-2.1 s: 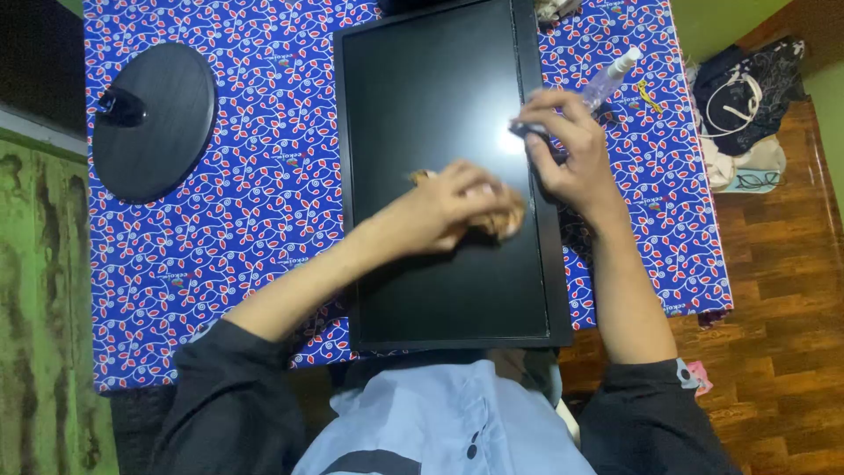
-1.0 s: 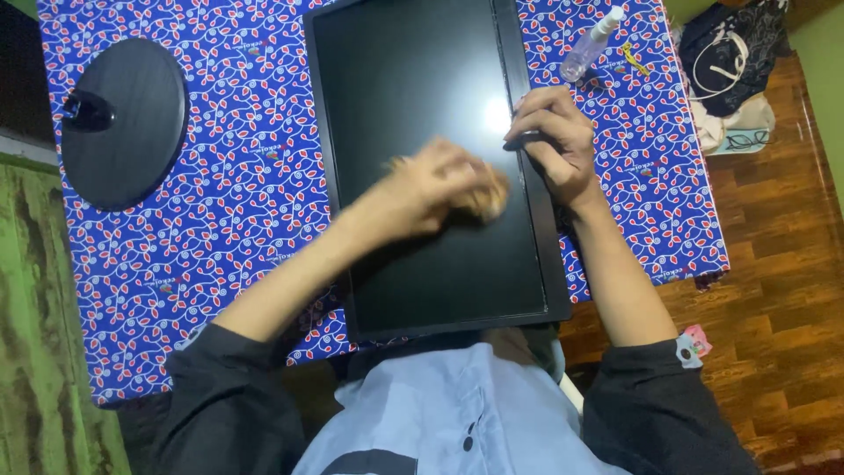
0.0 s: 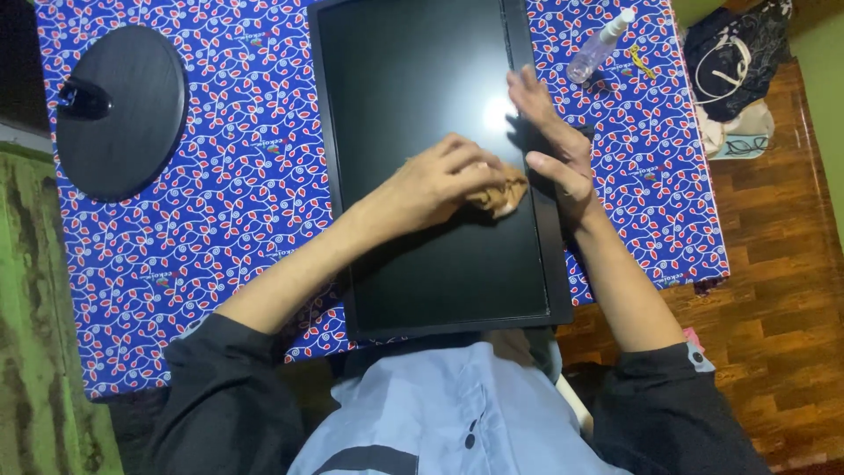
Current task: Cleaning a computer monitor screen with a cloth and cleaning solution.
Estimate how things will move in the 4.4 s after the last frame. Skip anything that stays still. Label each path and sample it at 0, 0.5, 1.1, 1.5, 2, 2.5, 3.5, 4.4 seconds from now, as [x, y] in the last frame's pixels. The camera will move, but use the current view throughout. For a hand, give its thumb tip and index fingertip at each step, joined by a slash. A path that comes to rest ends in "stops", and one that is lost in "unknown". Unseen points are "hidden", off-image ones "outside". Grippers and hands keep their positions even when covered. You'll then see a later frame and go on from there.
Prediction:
crumpled tan cleaning cloth: [492, 190] [485, 186] [477, 171] [486, 186] [513, 285] [450, 140] [429, 217] [444, 230]
left hand: [467, 197]/[500, 175] [460, 192]/[495, 172] [458, 180]/[493, 154] [464, 199]/[492, 176] [484, 292]/[536, 284] [435, 155]/[453, 123] [408, 231]/[449, 192] [423, 243]/[468, 212]
right hand: [534, 163]/[514, 90] [530, 177]/[543, 93] [542, 173]/[527, 138] [539, 169]/[525, 140] [540, 170]/[524, 142] [539, 174]/[523, 145] stops

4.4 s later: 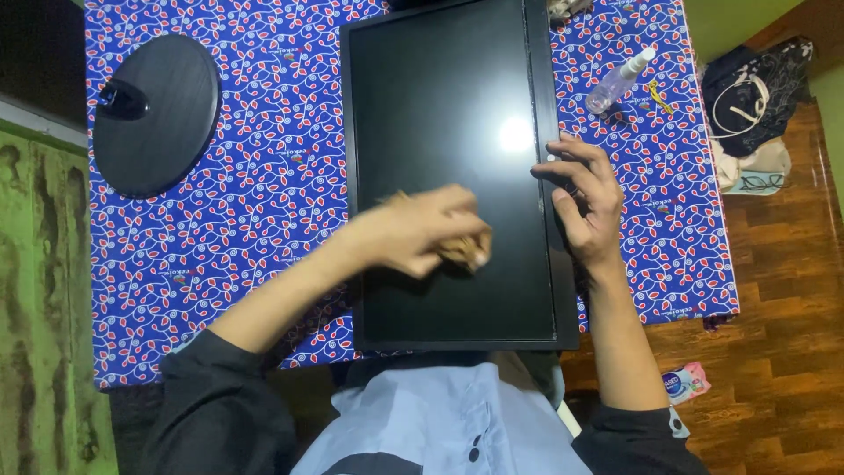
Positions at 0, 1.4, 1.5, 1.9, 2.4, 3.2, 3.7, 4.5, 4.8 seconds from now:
crumpled tan cleaning cloth: [459, 244] [446, 186] [486, 252] [481, 166] [527, 295] [480, 253] [524, 301] [502, 188] [521, 317]
left hand: [437, 255]/[483, 228] [442, 204]/[454, 199] [479, 263]/[500, 246] [477, 193]/[495, 162] [517, 300]/[542, 281] [454, 273]/[485, 261] [515, 308]/[537, 297] [491, 201]/[512, 170] [510, 324]/[532, 313]

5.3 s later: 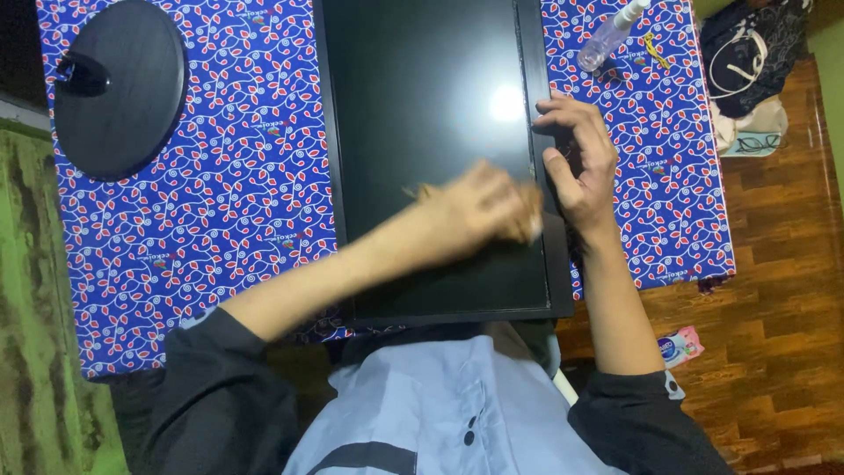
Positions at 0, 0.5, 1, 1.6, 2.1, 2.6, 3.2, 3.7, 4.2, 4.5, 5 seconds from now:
crumpled tan cleaning cloth: [509, 214] [453, 147] [440, 225] [425, 265] [406, 263] [394, 260] [398, 286] [391, 232] [382, 163] [419, 214] [488, 235]
left hand: [502, 224]/[525, 199] [443, 159]/[463, 121] [438, 236]/[445, 231] [419, 271]/[432, 256] [412, 274]/[423, 244] [409, 271]/[402, 251] [399, 291]/[399, 277] [396, 241]/[392, 218] [388, 174]/[392, 147] [424, 217]/[442, 195] [493, 231]/[507, 216]

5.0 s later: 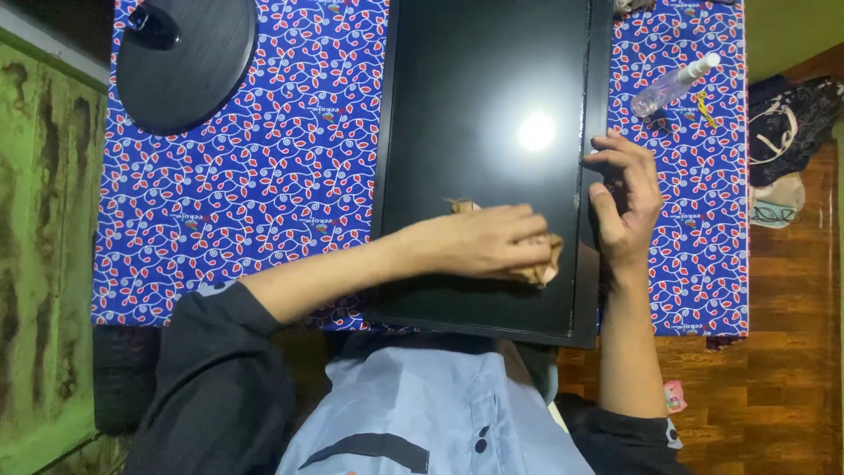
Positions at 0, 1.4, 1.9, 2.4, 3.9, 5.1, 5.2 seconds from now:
crumpled tan cleaning cloth: [527, 256] [543, 295] [507, 173] [482, 163] [435, 283] [459, 205] [465, 240]
left hand: [533, 253]/[550, 241] [542, 287]/[570, 275] [504, 187]/[517, 158] [490, 203]/[506, 182] [434, 288]/[446, 271] [457, 211]/[481, 183] [462, 238]/[485, 221]
right hand: [594, 188]/[590, 161] [606, 178]/[615, 143] [604, 179]/[615, 144] [602, 179]/[615, 144] [602, 180]/[612, 147] stops

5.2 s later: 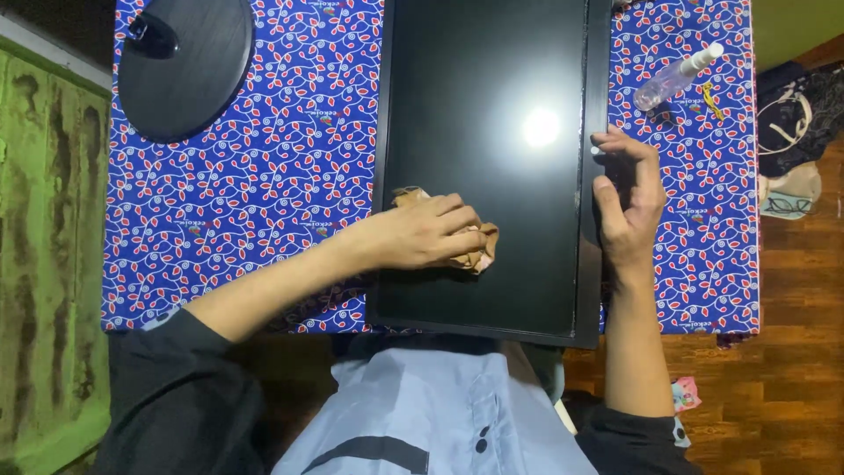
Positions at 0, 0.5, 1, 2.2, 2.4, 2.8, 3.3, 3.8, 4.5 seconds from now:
crumpled tan cleaning cloth: [464, 241] [500, 118] [508, 93] [513, 226] [474, 174] [470, 223] [434, 188] [418, 86] [472, 78]
left hand: [461, 239]/[483, 222] [507, 130]/[516, 109] [513, 117]/[528, 91] [514, 240]/[538, 218] [478, 185]/[493, 152] [467, 234]/[482, 207] [433, 206]/[433, 164] [419, 97]/[416, 61] [472, 88]/[480, 72]
right hand: [600, 179]/[608, 147] [603, 180]/[608, 145] [603, 178]/[610, 145] [597, 182]/[630, 138] [600, 182]/[631, 138] [599, 183]/[627, 140] stops

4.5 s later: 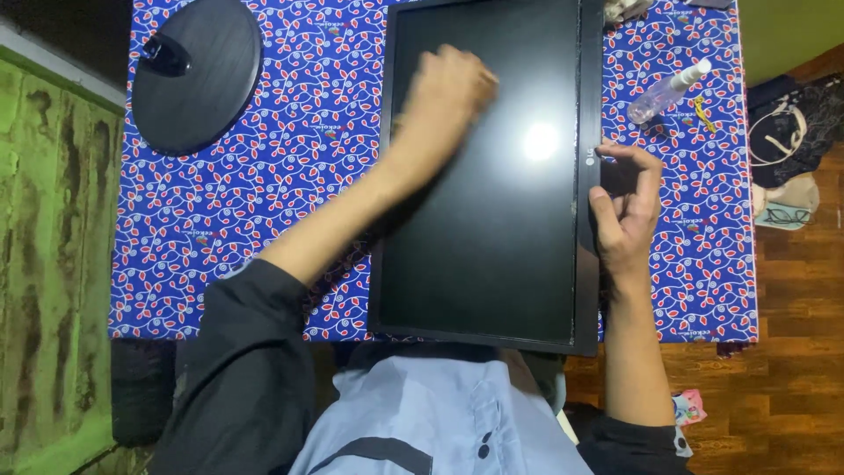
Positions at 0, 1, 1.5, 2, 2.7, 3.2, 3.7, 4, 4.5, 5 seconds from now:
crumpled tan cleaning cloth: [472, 90] [524, 255] [452, 88] [457, 131] [503, 58] [540, 78] [544, 290] [526, 138] [540, 177] [560, 150]
left hand: [472, 100]/[480, 85] [526, 263]/[546, 241] [445, 91]/[446, 69] [449, 138]/[458, 112] [509, 72]/[517, 33] [555, 96]/[555, 67] [540, 293]/[556, 281] [536, 155]/[538, 133] [538, 187]/[554, 166] [564, 162]/[575, 142]

